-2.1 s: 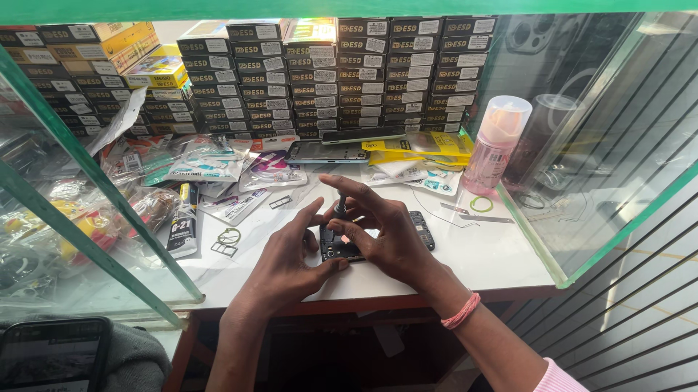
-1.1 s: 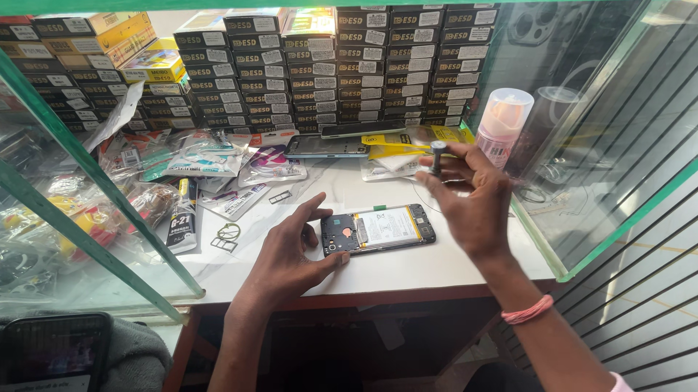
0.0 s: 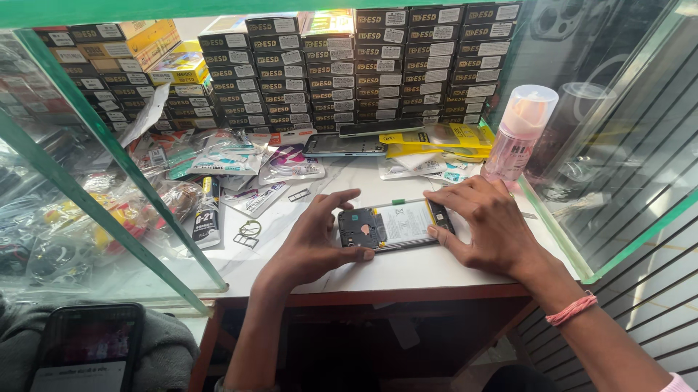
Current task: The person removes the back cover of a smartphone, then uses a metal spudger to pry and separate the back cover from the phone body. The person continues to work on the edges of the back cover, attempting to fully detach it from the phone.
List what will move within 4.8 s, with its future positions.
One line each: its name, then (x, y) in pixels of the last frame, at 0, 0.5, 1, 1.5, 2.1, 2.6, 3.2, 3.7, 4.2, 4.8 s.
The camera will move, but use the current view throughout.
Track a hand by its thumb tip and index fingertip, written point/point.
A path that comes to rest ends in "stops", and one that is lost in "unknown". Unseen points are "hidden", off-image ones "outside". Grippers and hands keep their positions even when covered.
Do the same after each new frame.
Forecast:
opened smartphone body with exposed battery: (395, 225) (402, 217) (399, 218) (399, 218) (395, 201) (380, 204) (386, 200) (383, 212) (369, 202) (383, 219)
left hand: (373, 261)/(359, 191) (381, 217)/(373, 208) (386, 227)/(367, 210) (387, 224)/(367, 208) (366, 200)/(370, 187) (361, 199)/(361, 197) (344, 190)/(359, 195) (334, 193)/(349, 205) (328, 187)/(342, 195) (357, 203)/(353, 201)
right hand: (434, 232)/(426, 194) (442, 233)/(441, 196) (440, 234)/(437, 200) (436, 238)/(437, 204) (403, 218)/(395, 198) (396, 223)/(397, 183) (397, 249)/(396, 174) (394, 234)/(398, 179) (417, 215)/(400, 204) (391, 257)/(400, 198)

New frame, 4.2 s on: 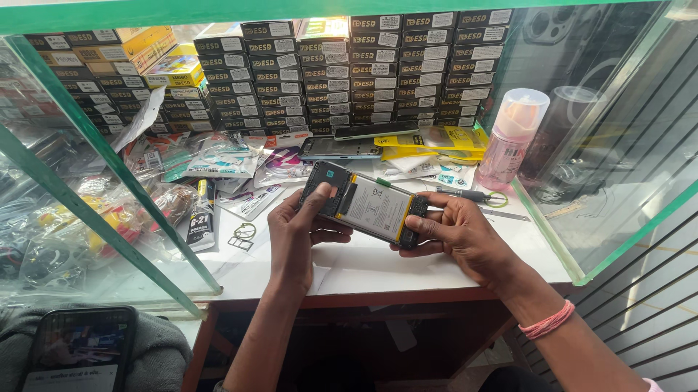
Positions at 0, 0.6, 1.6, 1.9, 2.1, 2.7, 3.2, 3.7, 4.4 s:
opened smartphone body with exposed battery: (363, 205) (377, 222) (389, 232) stops
pale green phone back cover with black inside: (376, 130) (376, 130) (376, 130) (376, 130) (373, 131) (378, 167) (365, 188) (354, 188) (350, 198)
left hand: (323, 190)/(337, 198) (352, 206)/(348, 204) (355, 191)/(344, 190) (342, 154)/(354, 145) (345, 159)/(362, 144) (340, 182)/(346, 181) (322, 194)/(333, 185) (347, 186)/(340, 175) (338, 193)/(327, 187)
right hand: (411, 218)/(394, 208) (385, 260)/(394, 201) (398, 259)/(396, 203) (401, 256)/(399, 202) (401, 255)/(398, 203) (426, 201)/(410, 199) (428, 205)/(416, 208) (411, 222)/(411, 213) (475, 208)/(472, 197)

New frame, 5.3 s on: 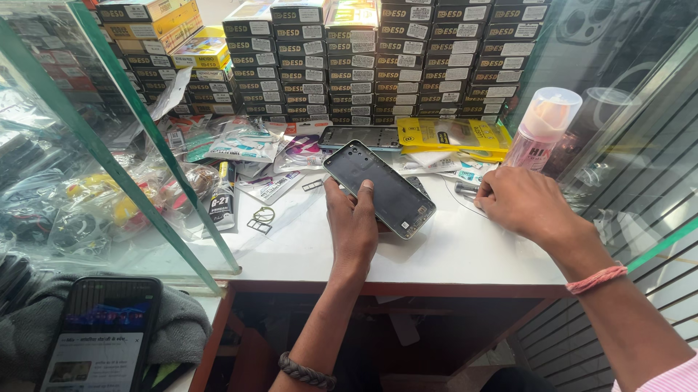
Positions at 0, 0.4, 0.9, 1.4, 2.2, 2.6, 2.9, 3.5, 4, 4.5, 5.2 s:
pale green phone back cover with black inside: (380, 188) (379, 189) (380, 190) (381, 191) (379, 189) (385, 190) (388, 191) (409, 198) (397, 184) (410, 187) (405, 188)
small flat metal pry blade: hidden hidden hidden (472, 204) (469, 211) (492, 258) (498, 289) (433, 223) (443, 225) (433, 221) (437, 214)
left hand: (366, 182)/(354, 174) (367, 182)/(357, 179) (367, 181)/(357, 180) (367, 183)/(356, 180) (366, 181)/(357, 178) (375, 181)/(375, 180) (376, 182)/(378, 182) (407, 191)/(404, 181) (399, 188)/(399, 184) (406, 195)/(410, 184) (399, 193)/(397, 193)
right hand: (487, 200)/(489, 200) (478, 197)/(487, 194) (480, 199)/(483, 194) (482, 206)/(480, 201) (492, 225)/(473, 212) (508, 301)/(498, 260) (511, 298)/(499, 282) (440, 233)/(436, 214) (447, 232)/(446, 217) (438, 232)/(438, 216) (441, 221)/(443, 214)

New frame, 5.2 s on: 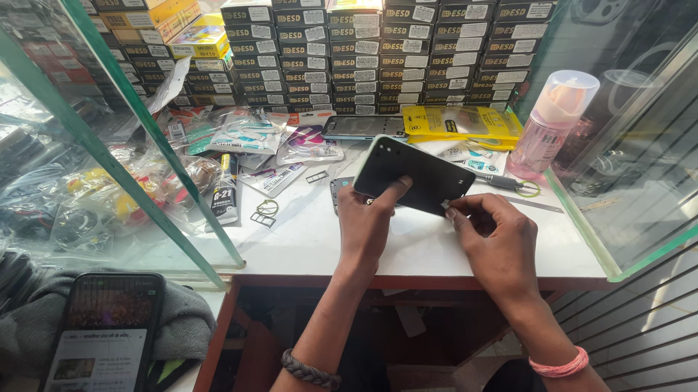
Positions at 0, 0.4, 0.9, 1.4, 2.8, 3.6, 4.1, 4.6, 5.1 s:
pale green phone back cover with black inside: (413, 179) (418, 190) (413, 201) (414, 198) (415, 200) (418, 197) stops
small flat metal pry blade: (446, 205) (467, 193) (447, 213) (415, 226) (421, 226) (423, 221) (423, 219) (440, 208) (449, 203)
left hand: (406, 183)/(405, 184) (408, 201)/(398, 183) (410, 218)/(400, 186) stops
right hand: (451, 213)/(453, 205) (470, 199)/(470, 190) (453, 219)/(452, 206) (426, 237)/(423, 224) (429, 235)/(424, 224) (430, 231)/(424, 221) (428, 226)/(423, 214) (444, 217)/(437, 205) (458, 207)/(451, 196)

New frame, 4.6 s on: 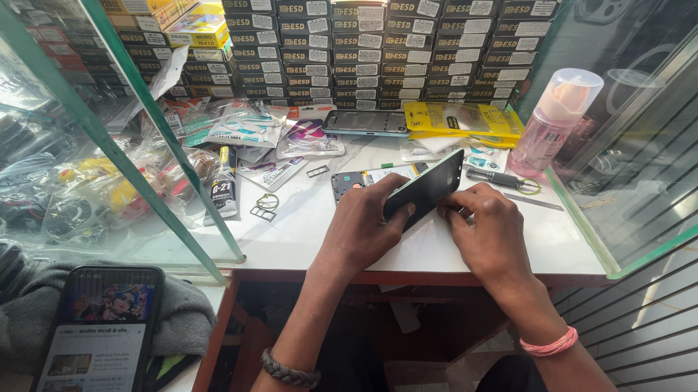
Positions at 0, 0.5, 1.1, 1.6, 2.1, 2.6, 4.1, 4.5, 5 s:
pale green phone back cover with black inside: (421, 193) (423, 193) (422, 194) (423, 190) (439, 220) (422, 210) (406, 184) (410, 171) (410, 168)
small flat metal pry blade: (442, 204) (450, 198) (456, 195) (477, 180) (529, 162) (465, 194) (440, 220) (434, 215) (424, 220)
left hand: (410, 209)/(407, 182) (411, 209)/(408, 183) (411, 211)/(408, 185) (407, 208)/(406, 185) (409, 225)/(423, 211) (403, 205)/(410, 181) (418, 217)/(407, 208) (416, 205)/(409, 198) (417, 200)/(410, 201)
right hand: (446, 212)/(439, 200) (459, 202)/(453, 191) (464, 201)/(454, 188) (486, 188)/(488, 179) (529, 172)/(533, 165) (475, 200)/(471, 187) (447, 229)/(444, 216) (445, 223)/(441, 211) (435, 229)/(431, 217)

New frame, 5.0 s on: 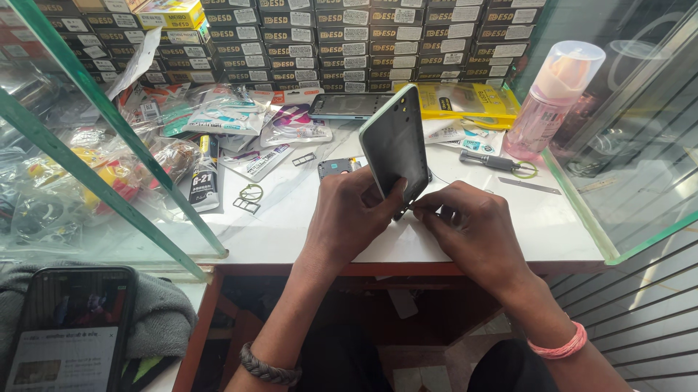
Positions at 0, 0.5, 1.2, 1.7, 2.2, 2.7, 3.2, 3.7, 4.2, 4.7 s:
small flat metal pry blade: (411, 207) (405, 210) (399, 216) (403, 211) (421, 195) (411, 204) (396, 222) (401, 218) (407, 210) (402, 218)
right hand: (422, 216)/(419, 204) (414, 219)/(408, 205) (409, 223)/(405, 208) (411, 221)/(408, 207) (428, 203)/(426, 190) (418, 209)/(417, 196) (407, 229)/(407, 217) (411, 224)/(409, 213) (413, 218)/(413, 204) (412, 224)/(409, 210)

